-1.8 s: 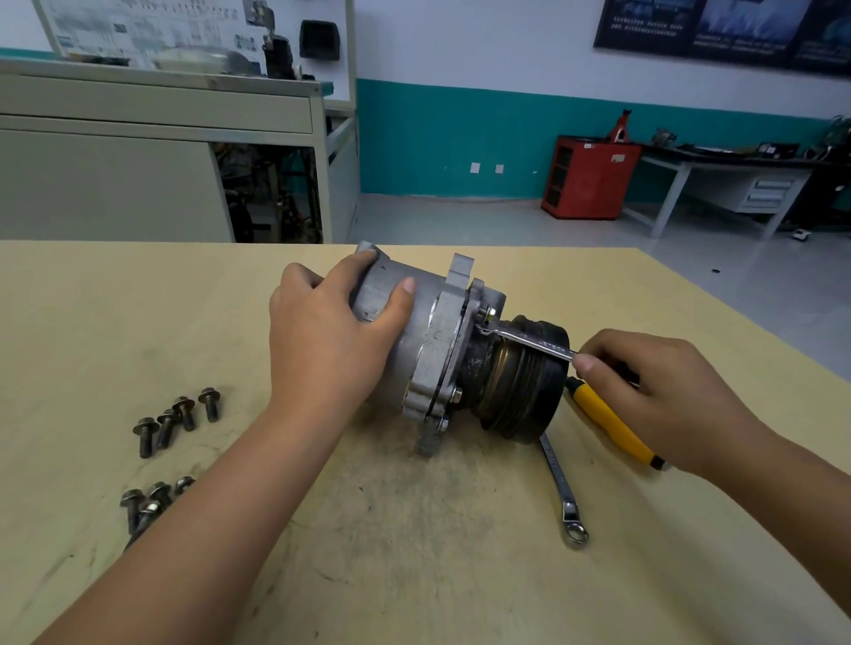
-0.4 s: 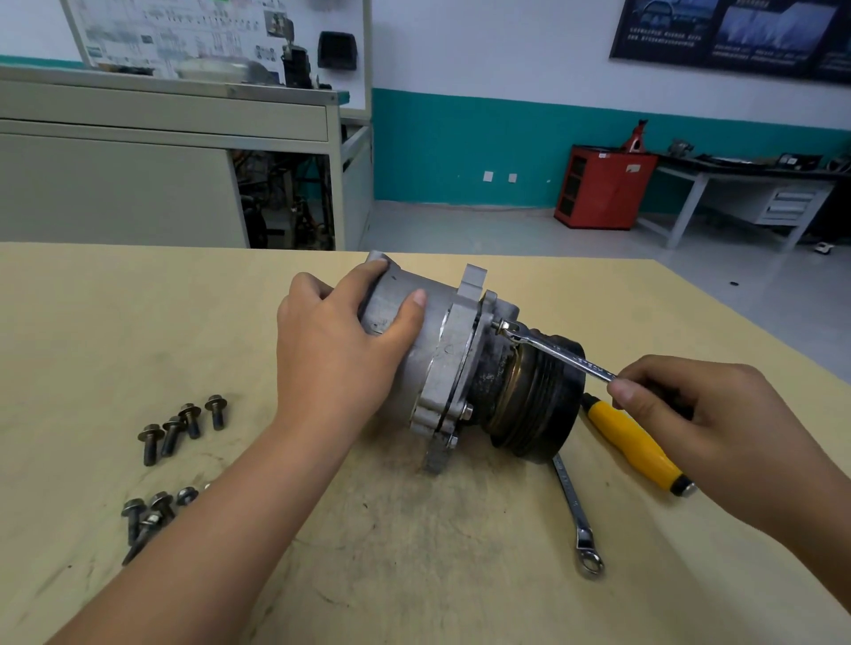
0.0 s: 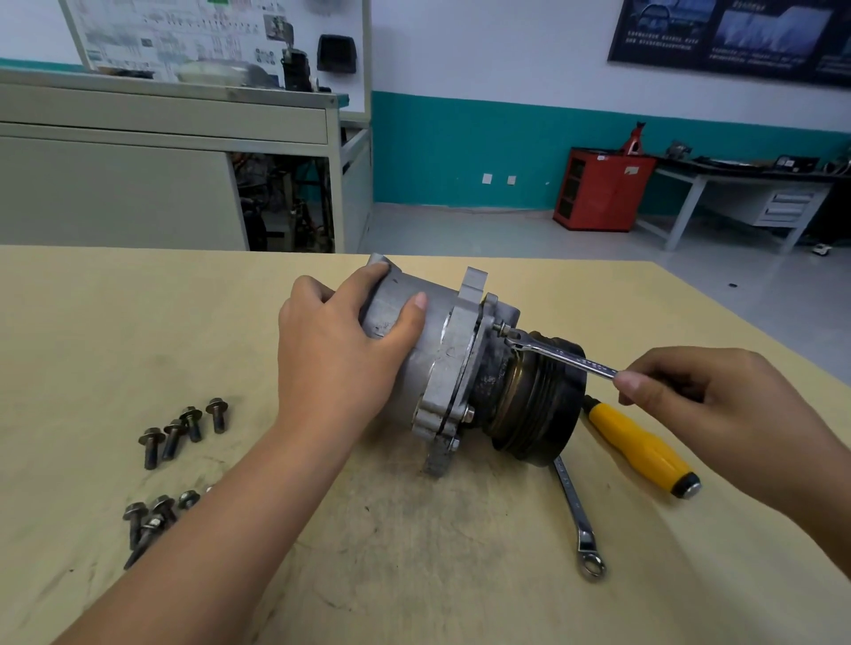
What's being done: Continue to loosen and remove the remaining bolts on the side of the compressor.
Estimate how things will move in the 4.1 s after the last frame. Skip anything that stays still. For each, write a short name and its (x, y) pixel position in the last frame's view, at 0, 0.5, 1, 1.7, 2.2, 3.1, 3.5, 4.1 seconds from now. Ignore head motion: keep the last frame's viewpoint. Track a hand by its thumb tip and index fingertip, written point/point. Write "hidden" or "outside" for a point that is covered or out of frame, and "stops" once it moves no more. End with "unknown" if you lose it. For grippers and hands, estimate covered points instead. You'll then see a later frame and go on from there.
chrome open-end wrench: (596, 368) (598, 364) (600, 373) (590, 384) (585, 386) (589, 376) (589, 369) (589, 342)
right hand: (609, 376)/(615, 407) (614, 367)/(617, 409) (620, 380)/(615, 411) (609, 400)/(610, 439) (585, 403)/(604, 435) (588, 387)/(603, 415) (600, 387)/(593, 387) (592, 353)/(600, 354)

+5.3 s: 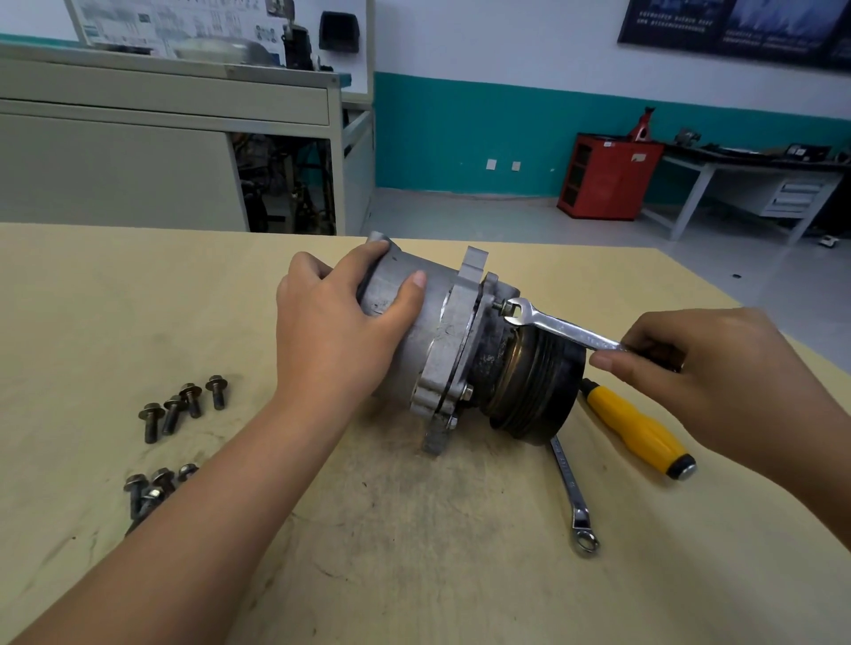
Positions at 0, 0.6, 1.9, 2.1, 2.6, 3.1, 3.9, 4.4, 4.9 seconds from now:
chrome open-end wrench: (596, 342) (588, 340) (592, 323) (595, 321) (588, 319) (601, 335) stops
left hand: (416, 268)/(385, 225) (416, 268)/(388, 226) (537, 345)/(523, 315) (560, 328)/(533, 320) (579, 271)/(526, 316) (570, 275)/(539, 311) (562, 315)/(529, 327) stops
right hand: (603, 362)/(610, 372) (579, 359)/(602, 359) (601, 317)/(616, 343) (603, 320)/(628, 340) (596, 322)/(615, 343) (615, 341)/(616, 363) (605, 353)/(605, 365) (614, 351)/(608, 367) (617, 333)/(601, 363)

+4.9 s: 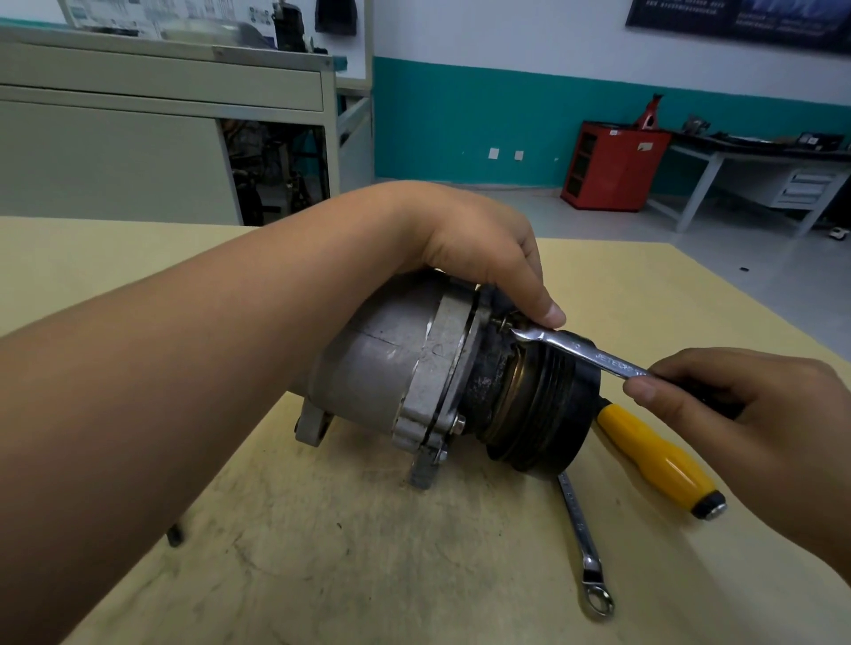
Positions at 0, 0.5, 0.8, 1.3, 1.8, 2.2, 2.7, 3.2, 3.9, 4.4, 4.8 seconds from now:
silver compressor with black pulley: (453, 368) (453, 369) (454, 370) (428, 364) (434, 367) (437, 368) (440, 366) stops
chrome open-end wrench: (621, 367) (616, 374) (617, 369) (578, 360) (583, 360) (576, 369) (576, 333) (584, 326) (581, 341) stops
short flanged hex bolt: (507, 323) (505, 325) (506, 325) (467, 312) (464, 311) (468, 310) (471, 308) (472, 310) (472, 307) (473, 311) (478, 306)
left hand: (576, 327)/(530, 341) (564, 329)/(520, 343) (564, 326)/(520, 340) (540, 311)/(502, 334) (475, 221)/(463, 243) (464, 229)/(438, 270) (463, 228)/(441, 266) stops
right hand: (649, 363)/(623, 392) (655, 367)/(598, 376) (643, 379)/(600, 373) (589, 371)/(583, 407) (602, 358)/(584, 390) (577, 381)/(592, 412) (594, 342)/(596, 352) (599, 331)/(605, 335) (586, 357)/(605, 352) (599, 324)/(604, 332) (598, 352)/(597, 366)

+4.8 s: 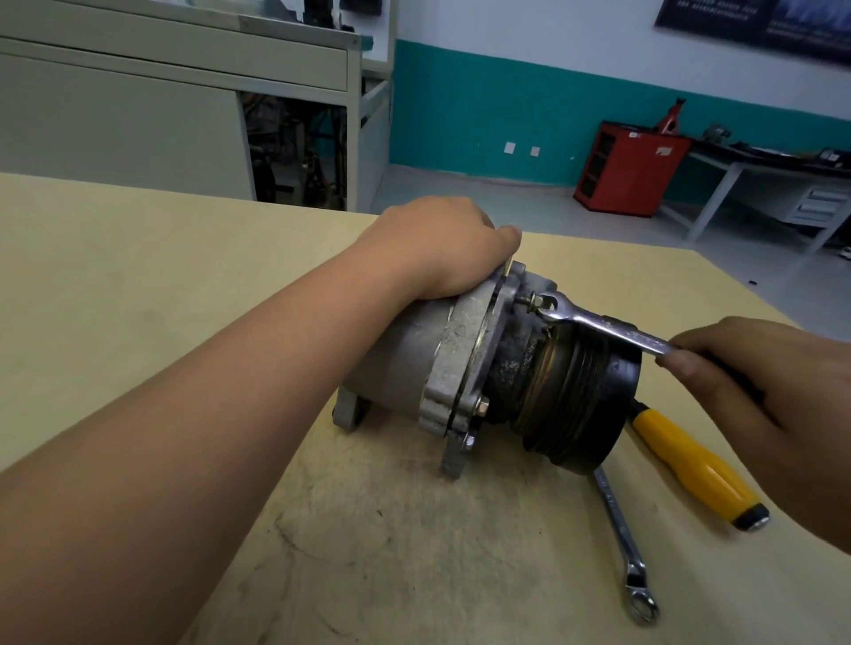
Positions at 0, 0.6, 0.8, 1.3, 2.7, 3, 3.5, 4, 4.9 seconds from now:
chrome open-end wrench: (648, 343) (709, 341) (715, 364) (700, 415) (590, 465) (588, 455) (587, 462) (583, 463) (579, 457)
short flanged hex bolt: (532, 301) (532, 309) (530, 308) (416, 306) hidden (100, 516) stops
left hand: (514, 221)/(485, 252) (560, 260)/(554, 270) (547, 326)/(547, 303) (442, 323)/(430, 315) (103, 451)/(94, 474) (538, 499)/(572, 517) (578, 426)/(585, 463) (570, 420)/(581, 475) (588, 398)/(581, 484)
right hand: (669, 357)/(656, 371) (722, 383)/(708, 366) (733, 406)/(711, 395) (739, 469)/(713, 448) (608, 477)/(611, 531) (605, 472)/(612, 518) (601, 476)/(602, 514) (592, 479)/(593, 503) (595, 483)/(596, 505)

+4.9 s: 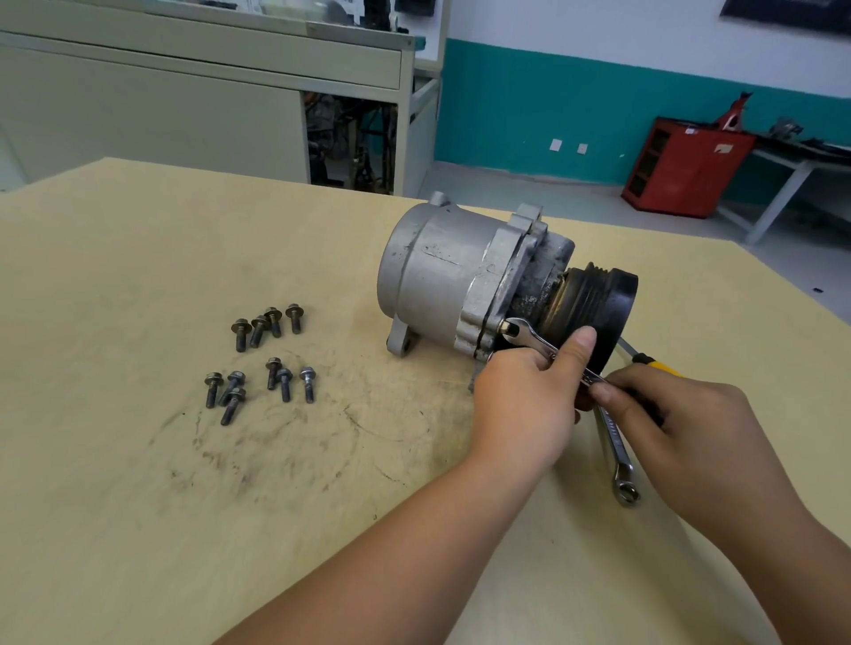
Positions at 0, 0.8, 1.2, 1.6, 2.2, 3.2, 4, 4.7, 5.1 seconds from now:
chrome open-end wrench: (581, 374) (590, 374) (593, 360) (598, 373) (589, 382) (590, 372) (589, 383) (583, 388) (589, 369)
short flanged hex bolt: (505, 327) (500, 322) (497, 325) (497, 325) (497, 323) (491, 322) (495, 323) (492, 322) (485, 323)
left hand: (589, 325)/(582, 399) (550, 321)/(568, 384) (550, 330)/(566, 381) (550, 325)/(575, 388) (550, 318)/(580, 402) (535, 323)/(580, 387) (547, 326)/(586, 406) (532, 331)/(583, 407) (530, 311)/(578, 410)
right hand: (592, 391)/(592, 411) (618, 384)/(663, 449) (636, 374)/(666, 407) (624, 401)/(637, 418) (600, 409)/(625, 436) (626, 384)/(631, 437) (626, 426)/(640, 453) (604, 413)/(619, 464) (605, 391)/(629, 435)

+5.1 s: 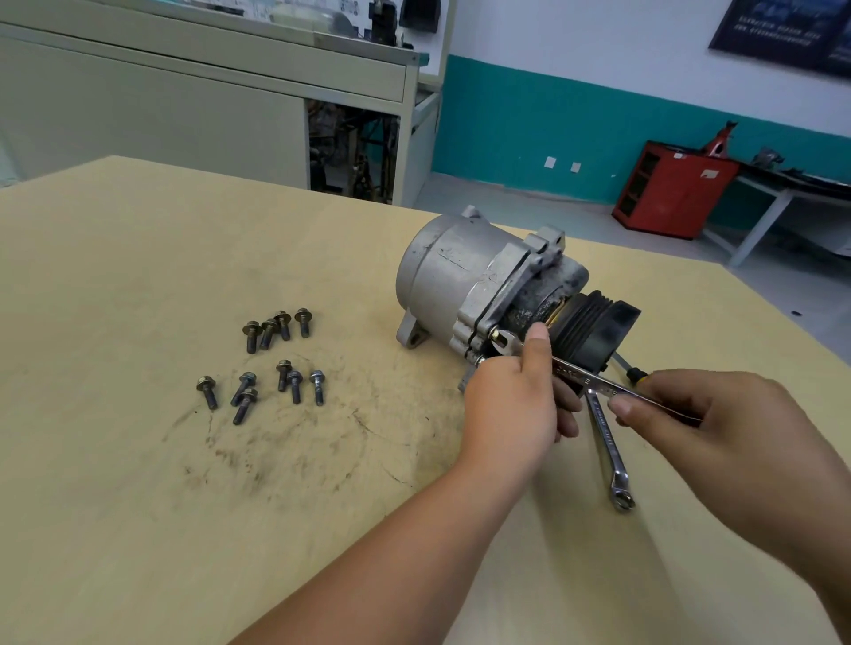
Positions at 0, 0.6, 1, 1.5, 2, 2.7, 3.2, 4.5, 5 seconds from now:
chrome open-end wrench: (592, 380) (583, 395) (582, 397) (578, 398) (547, 402) (571, 394) (574, 391) (567, 412) (577, 380)
left hand: (536, 324)/(581, 419) (535, 340)/(566, 418) (534, 341)/(565, 423) (521, 332)/(557, 407) (418, 287)/(412, 268) (489, 258)/(426, 214) (486, 255)/(427, 215) (550, 365)/(570, 428) (559, 345)/(591, 401)
right hand: (606, 402)/(628, 444) (611, 413)/(602, 460) (608, 415)/(597, 464) (598, 414)/(588, 460) (562, 421)/(555, 465) (609, 416)/(576, 461) (592, 426)/(586, 463) (577, 433)/(564, 460) (621, 387)/(591, 397)

